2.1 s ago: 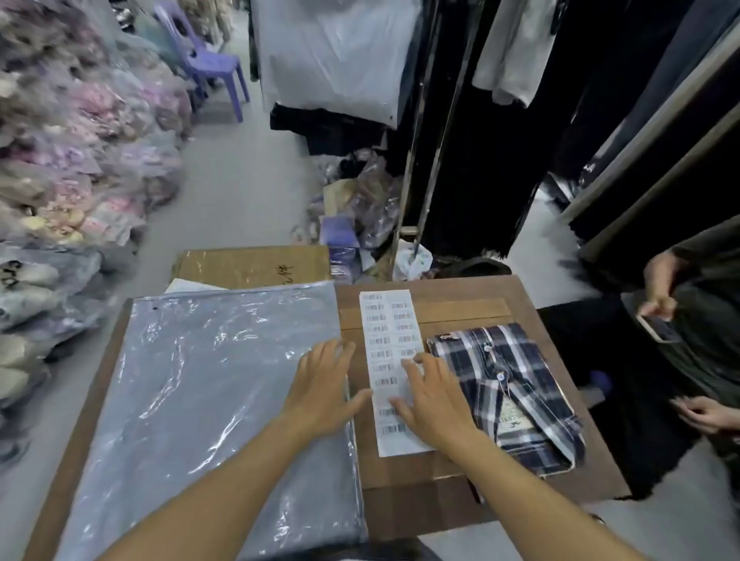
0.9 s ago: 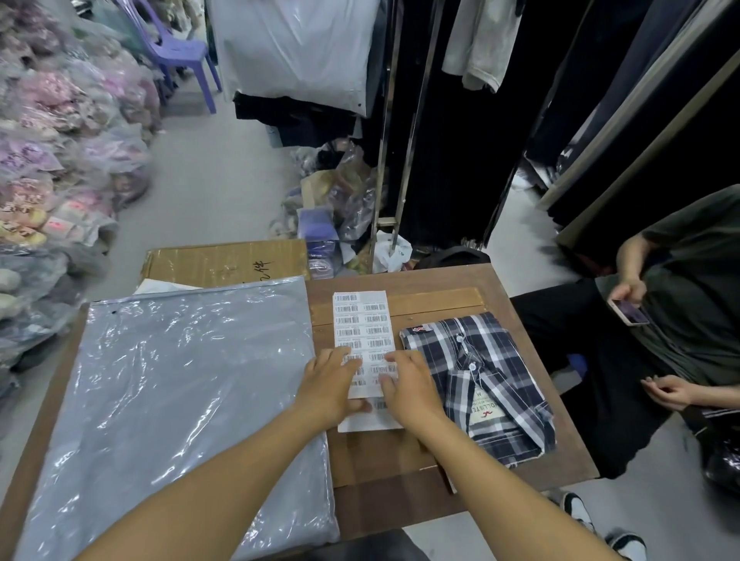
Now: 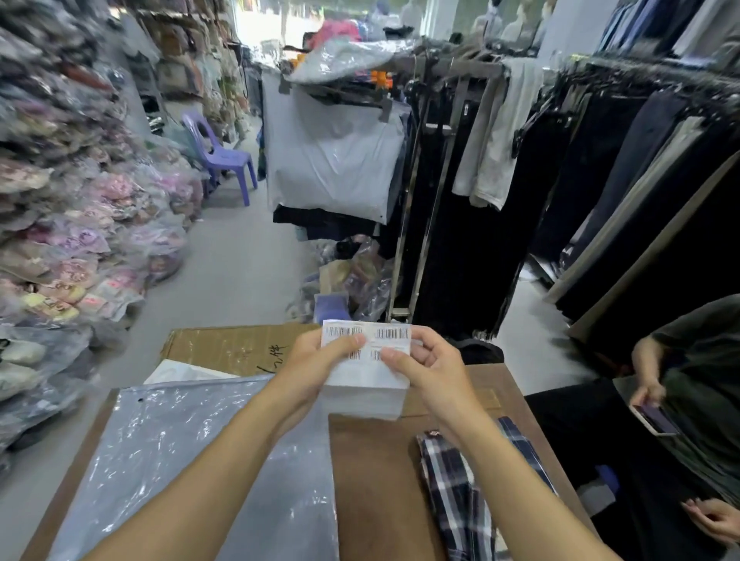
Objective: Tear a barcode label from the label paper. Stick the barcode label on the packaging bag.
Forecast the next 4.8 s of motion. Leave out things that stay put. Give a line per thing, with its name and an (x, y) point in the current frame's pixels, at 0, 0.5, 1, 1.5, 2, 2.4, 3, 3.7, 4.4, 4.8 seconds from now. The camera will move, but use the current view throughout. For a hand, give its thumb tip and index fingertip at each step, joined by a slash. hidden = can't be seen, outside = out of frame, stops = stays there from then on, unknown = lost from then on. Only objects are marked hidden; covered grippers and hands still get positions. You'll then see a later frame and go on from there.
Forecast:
white barcode label sheet: (365, 368) (346, 355) (345, 356) (350, 363) (346, 355) (371, 374) (387, 430) (375, 467) stops
small barcode sticker: (392, 333) (370, 326) (368, 330) (386, 339) (421, 360) (432, 365) (456, 359) (356, 415) (314, 423) (320, 425)
gray translucent plastic zip bag: (208, 497) (208, 497) (208, 497) (208, 497) (208, 497) (208, 497) (208, 497) (208, 497) (208, 497) (190, 506)
left hand: (364, 341)/(367, 340) (347, 335)/(354, 330) (345, 339)/(355, 336) (346, 342)/(350, 342) (332, 343)/(332, 335) (361, 381)/(369, 361) (400, 473)/(400, 470) (349, 374)/(355, 396) (307, 421)/(310, 412) (303, 481)/(295, 437)
right hand: (384, 353)/(390, 332) (354, 345)/(362, 336) (357, 340)/(356, 337) (393, 342)/(383, 346) (425, 361)/(414, 362) (436, 365)/(423, 364) (459, 359)/(451, 356) (358, 406)/(357, 414) (323, 430)/(326, 423) (331, 429)/(332, 425)

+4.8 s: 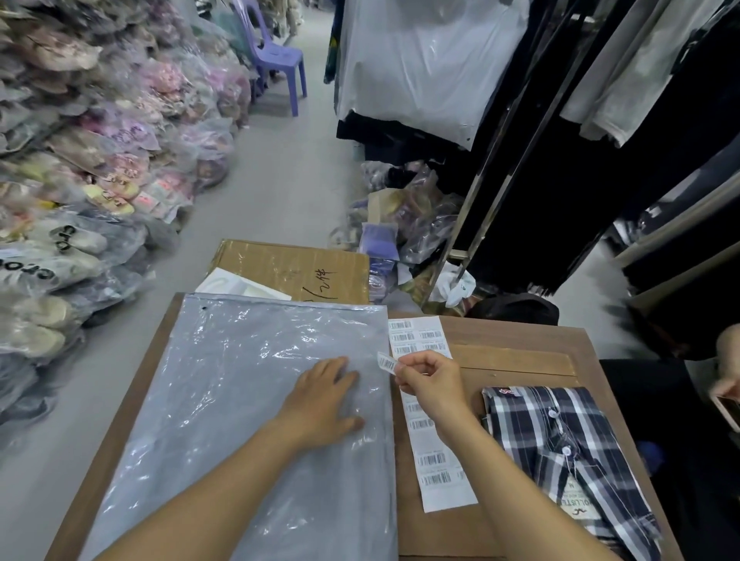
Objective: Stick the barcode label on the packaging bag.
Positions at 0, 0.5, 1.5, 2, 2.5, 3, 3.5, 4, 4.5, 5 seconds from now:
small barcode sticker: (387, 364) (378, 372) (364, 364) (364, 364) (361, 363) (363, 362) (364, 364) (365, 361) (362, 411) (348, 460)
gray translucent plastic zip bag: (260, 422) (276, 461) (272, 453) (272, 453) (272, 453) (272, 453) (272, 453) (267, 449) (215, 407) (207, 425)
left hand: (366, 416)/(356, 370) (386, 467)/(366, 420) (355, 360)/(351, 346) (357, 362)/(352, 348) (364, 364)/(346, 346) (358, 358)/(341, 347) (353, 355)/(340, 349) (379, 393)/(355, 345) (338, 441)/(358, 399) (350, 336)/(329, 341)
right hand: (398, 370)/(400, 367) (386, 377)/(389, 373) (372, 361)/(377, 364) (374, 360)/(377, 363) (364, 362)/(385, 355) (369, 356)/(389, 354) (374, 353)/(390, 355) (418, 317)/(417, 324) (348, 347)/(350, 340) (352, 381)/(351, 377)

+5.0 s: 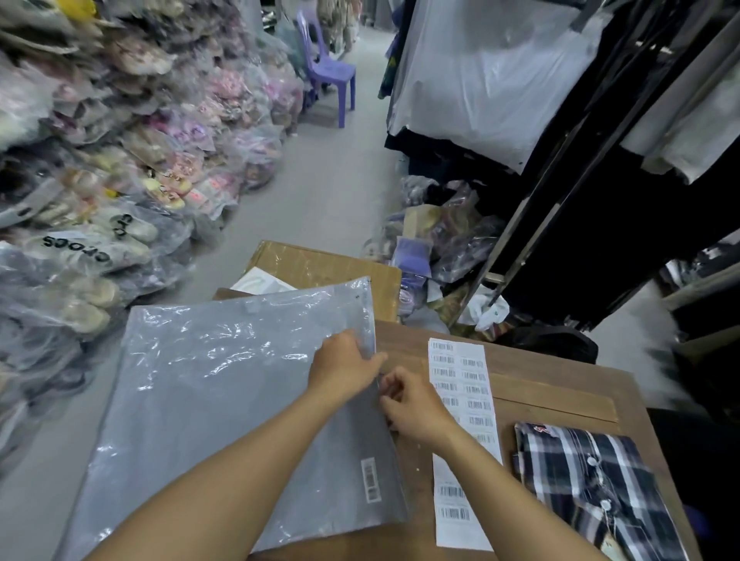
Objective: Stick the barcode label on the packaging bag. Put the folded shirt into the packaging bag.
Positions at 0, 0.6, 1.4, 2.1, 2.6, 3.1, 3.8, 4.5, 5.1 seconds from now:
small barcode sticker: (370, 479) (356, 468) (337, 453) (365, 455) (364, 457) (354, 467) (318, 497) stops
gray translucent plastic zip bag: (237, 422) (261, 416) (272, 374) (302, 367) (294, 367) (279, 369) (253, 394) (254, 388) (256, 394)
folded plaid shirt: (599, 500) (599, 500) (599, 500) (600, 538) (617, 537) (566, 453) (395, 430) (402, 427) (377, 409)
left hand: (383, 352)/(361, 354) (374, 356)/(366, 355) (365, 342)/(367, 297) (414, 366)/(409, 342) (409, 378)/(409, 335) (388, 385)/(400, 329) (376, 415)/(389, 343) (387, 420)/(402, 350) (387, 416)/(395, 336)
right hand: (381, 397)/(381, 393) (395, 387)/(404, 368) (394, 410)/(404, 370) (620, 484)/(677, 495) (624, 491)/(630, 493) (581, 412)/(574, 389) (378, 388)/(385, 367) (452, 430)/(472, 435) (435, 403)/(428, 395)

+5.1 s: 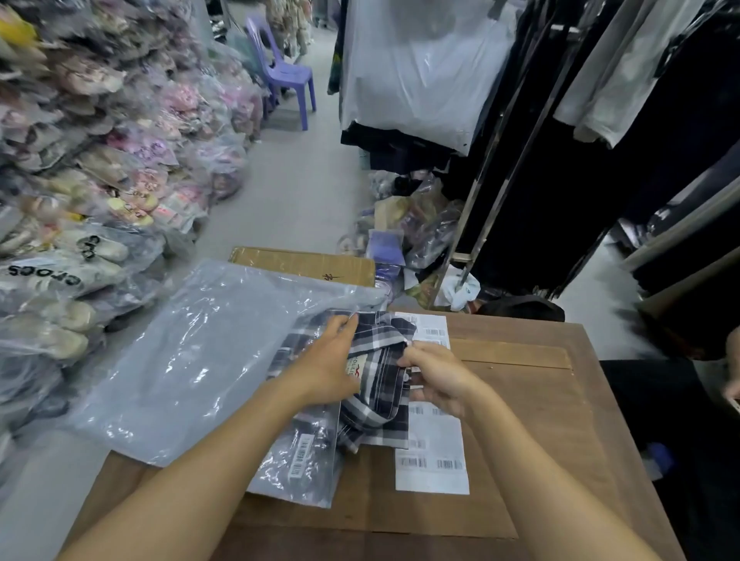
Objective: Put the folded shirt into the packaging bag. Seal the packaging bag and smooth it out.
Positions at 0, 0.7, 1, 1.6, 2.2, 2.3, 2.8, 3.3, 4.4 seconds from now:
small barcode sticker: (301, 456) (293, 450) (299, 452) (352, 476) (359, 464) (362, 459) (367, 460) (375, 454) (378, 451)
gray translucent plastic zip bag: (231, 376) (234, 373) (240, 370) (263, 379) (270, 371) (271, 369) (277, 371) (281, 368) (289, 370)
folded plaid shirt: (345, 376) (264, 363) (226, 357) (254, 371) (271, 362) (273, 361) (277, 360) (283, 361) (292, 362)
left hand: (356, 383)/(357, 311) (352, 376)/(352, 305) (359, 375)/(356, 307) (383, 309)/(387, 312) (393, 272)/(392, 281) (391, 270)/(391, 279) (393, 266)/(399, 276) (385, 256)/(391, 266) (384, 254)/(392, 259)

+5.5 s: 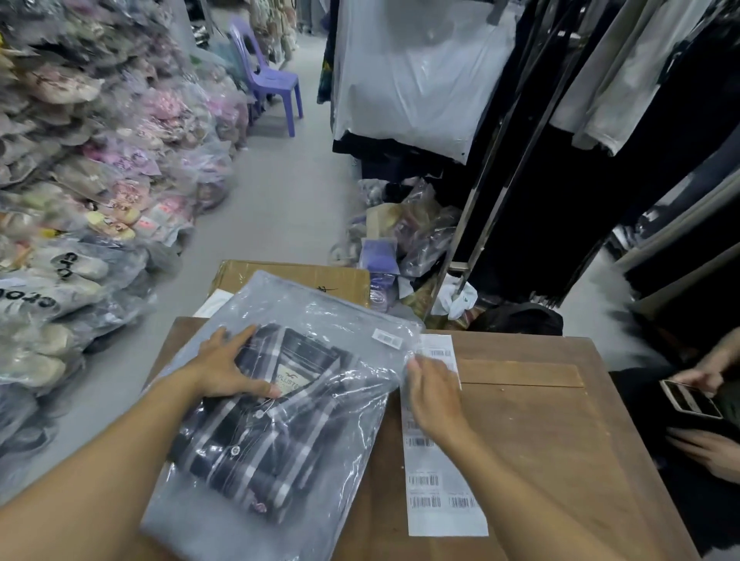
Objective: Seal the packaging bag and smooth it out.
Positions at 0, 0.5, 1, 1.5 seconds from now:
white barcode label sheet: (436, 430) (490, 433) (495, 429) (495, 429)
small barcode sticker: (387, 339) (383, 329) (406, 313) (436, 299)
gray translucent plastic zip bag: (277, 416) (276, 415) (320, 408) (367, 403)
folded plaid shirt: (266, 416) (266, 415) (313, 406) (369, 394)
left hand: (278, 395)/(256, 323) (284, 390)/(249, 325) (330, 380)/(278, 326) (364, 403)/(327, 329)
right hand: (411, 357)/(406, 375) (449, 397)/(462, 375) (400, 393)/(420, 370) (381, 388)/(399, 347)

